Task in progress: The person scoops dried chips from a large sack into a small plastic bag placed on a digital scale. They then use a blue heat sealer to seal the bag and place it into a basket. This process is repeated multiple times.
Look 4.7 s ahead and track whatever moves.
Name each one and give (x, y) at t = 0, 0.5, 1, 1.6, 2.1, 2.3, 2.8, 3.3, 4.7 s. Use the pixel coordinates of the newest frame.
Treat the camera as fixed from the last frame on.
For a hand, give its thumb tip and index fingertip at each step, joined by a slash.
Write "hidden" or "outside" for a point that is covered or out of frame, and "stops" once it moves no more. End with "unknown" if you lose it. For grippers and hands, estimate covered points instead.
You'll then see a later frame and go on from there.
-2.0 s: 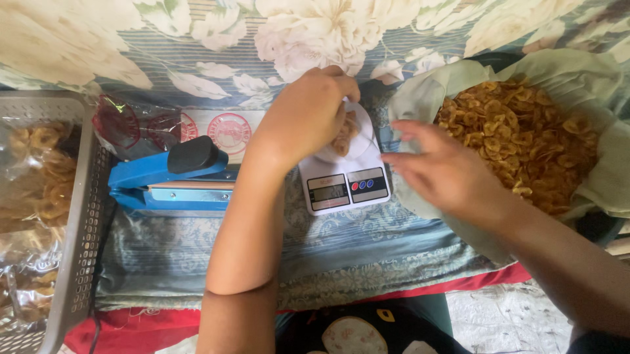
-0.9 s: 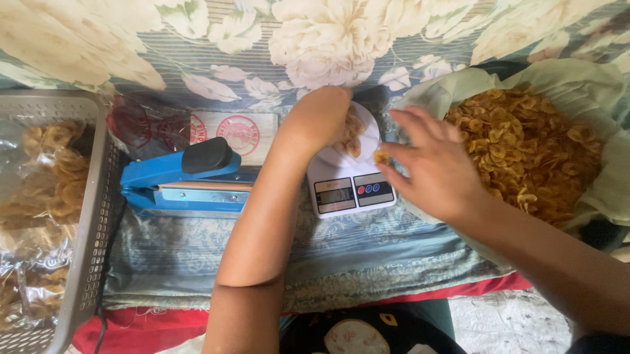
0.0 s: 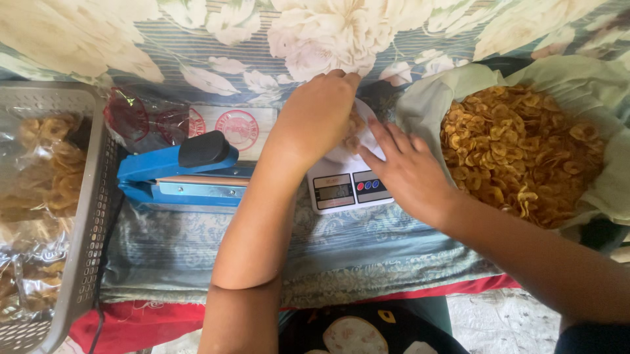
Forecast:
clear plastic bag of chips: (354, 128) (402, 122) (397, 124) (398, 117) (401, 94) (406, 79) (394, 73) (407, 80) (393, 66)
left hand: (351, 121)/(349, 94) (378, 52)/(381, 33) (385, 108)/(371, 96) (382, 89)/(381, 81) (401, 64)/(387, 28) (397, 66)/(401, 54) (379, 59)/(386, 57) (397, 60)/(397, 60) (384, 77)/(389, 47)
right hand: (388, 169)/(366, 145) (419, 91)/(415, 83) (445, 112)/(440, 101) (427, 111)/(433, 59) (427, 72)/(429, 67) (436, 60)/(439, 56) (430, 68)/(420, 66) (441, 70)/(430, 65) (426, 52)/(430, 5)

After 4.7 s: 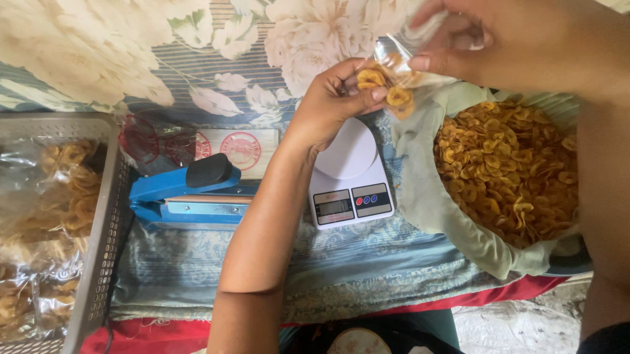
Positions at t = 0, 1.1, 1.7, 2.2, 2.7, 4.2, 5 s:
clear plastic bag of chips: (389, 84) (385, 75) (365, 54) (408, 70) (385, 90) (178, 222) (188, 210)
left hand: (381, 94)/(386, 67) (389, 84)/(388, 65) (367, 72)/(368, 44) (385, 73)/(379, 42) (360, 55)/(379, 53) (194, 230)/(172, 215) (208, 232)/(155, 219)
right hand: (418, 71)/(420, 29) (426, 58)/(397, 23) (420, 30)/(418, 10) (444, 31)/(439, 31) (427, 56)/(414, 53) (218, 224)/(182, 215) (208, 160)/(176, 136)

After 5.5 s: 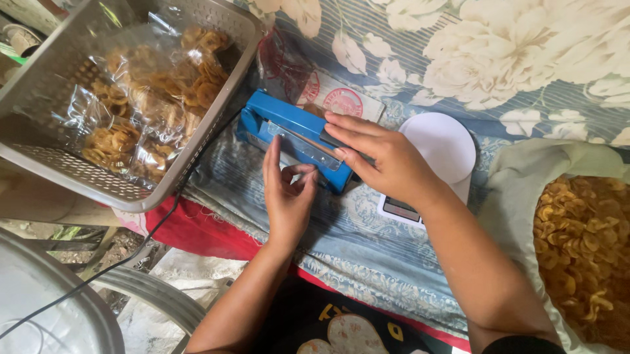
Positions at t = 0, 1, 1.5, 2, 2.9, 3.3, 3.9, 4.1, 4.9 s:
clear plastic bag of chips: (313, 114) (319, 116) (319, 113) (317, 114) (301, 158) (300, 153) (314, 117) stops
left hand: (314, 176)/(277, 138) (304, 167)/(285, 142) (295, 165)/(287, 149) (302, 166)/(290, 148) (306, 160)/(291, 141) (304, 160)/(289, 143) (306, 163)/(290, 144) (301, 161)/(275, 140) (287, 168)/(265, 153)
right hand: (342, 154)/(326, 128) (342, 156)/(331, 136) (343, 155)/(332, 136) (343, 155)/(332, 135) (332, 139)/(316, 119) (336, 149)/(320, 125) (340, 156)/(328, 133) (337, 156)/(326, 135) (339, 158)/(327, 139)

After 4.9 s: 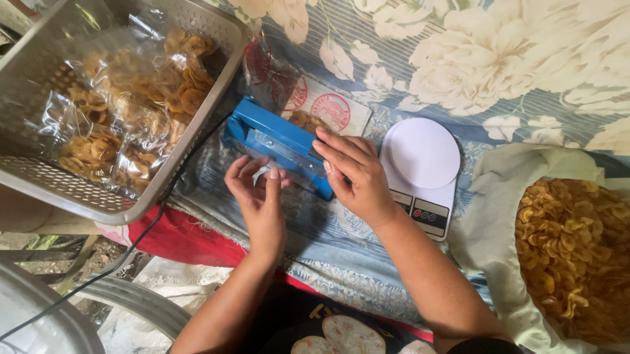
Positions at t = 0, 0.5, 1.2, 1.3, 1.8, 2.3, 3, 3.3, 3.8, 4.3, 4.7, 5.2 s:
clear plastic bag of chips: (304, 122) (304, 122) (293, 158) (294, 158) (289, 159) (302, 126) (308, 127) (308, 125) (309, 125) (308, 126) (289, 152) (365, 171)
blue heat sealer: (282, 139) (280, 138) (282, 136) (280, 135) (280, 136) (280, 140) (285, 141) (285, 140) (284, 140) (286, 140) (282, 143) (308, 138)
left hand: (274, 172)/(251, 157) (283, 171)/(273, 158) (291, 165)/(279, 151) (293, 163)/(280, 149) (292, 168)/(280, 156) (292, 167)/(281, 155) (277, 162)/(282, 162) (289, 163)/(294, 170) (290, 166)/(297, 175) (294, 165)/(302, 177) (297, 159)/(302, 173) (358, 153)/(364, 164)
right hand: (327, 162)/(316, 143) (327, 162)/(314, 143) (320, 150)/(309, 128) (316, 144)/(304, 121) (323, 154)/(309, 127) (326, 163)/(315, 137) (326, 165)/(318, 141) (327, 166)/(318, 142) (327, 167)/(318, 144) (328, 165)/(319, 141) (329, 162)/(318, 134) (377, 183)/(380, 134)

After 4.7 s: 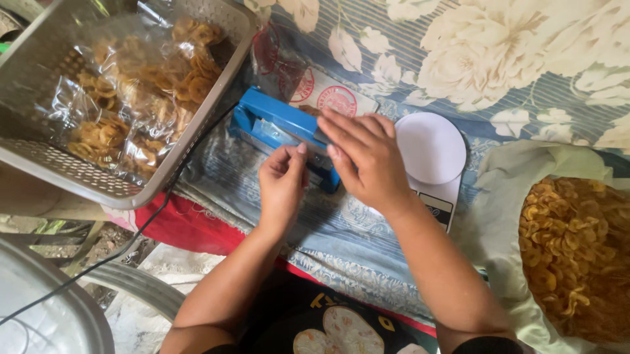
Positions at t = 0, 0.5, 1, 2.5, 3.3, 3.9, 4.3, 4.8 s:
clear plastic bag of chips: (293, 138) (363, 153) (445, 156) (335, 81) (206, 29) stops
small clear plastic bag: hidden hidden hidden hidden hidden (599, 127) (580, 136) (591, 127)
blue heat sealer: (286, 128) (302, 121) stops
left hand: (302, 147)/(307, 161) (362, 140)/(368, 151) (457, 115)/(448, 76) (304, 29)/(310, 24) (539, 130)/(541, 65) (538, 110)/(542, 110) (538, 113)/(514, 120) (555, 130)/(527, 123)
right hand: (332, 148)/(322, 118) (381, 172)/(385, 122) (460, 156)/(456, 135) (455, 145)/(447, 132) (398, 141)/(405, 130) outside outside (578, 152)/(619, 145)

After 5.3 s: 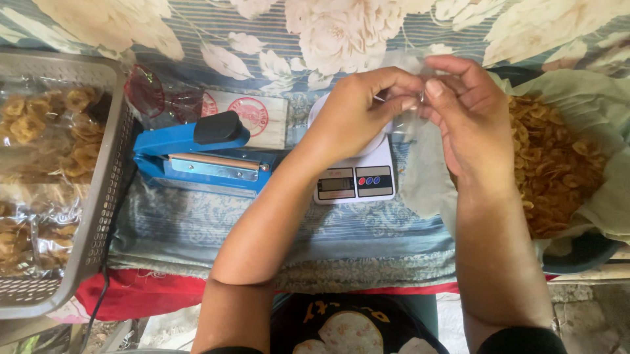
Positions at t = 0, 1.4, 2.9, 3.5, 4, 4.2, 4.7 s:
small clear plastic bag: (411, 93) (432, 93) (407, 69) (417, 92) (417, 90) (421, 92) (406, 81)
dried banana chip: hidden hidden hidden hidden (477, 137) (469, 105) hidden
left hand: (415, 104)/(420, 89) (409, 106)/(426, 85) (375, 91)/(399, 71) (390, 113)/(410, 96) (396, 114)/(415, 95) (396, 115)/(416, 97) (376, 100)/(397, 81)
right hand: (431, 86)/(431, 63) (499, 156)/(504, 151) (497, 111)/(493, 105) (476, 151)/(474, 139) (484, 141)/(481, 127) (486, 112)/(482, 100) (474, 115)/(470, 104)

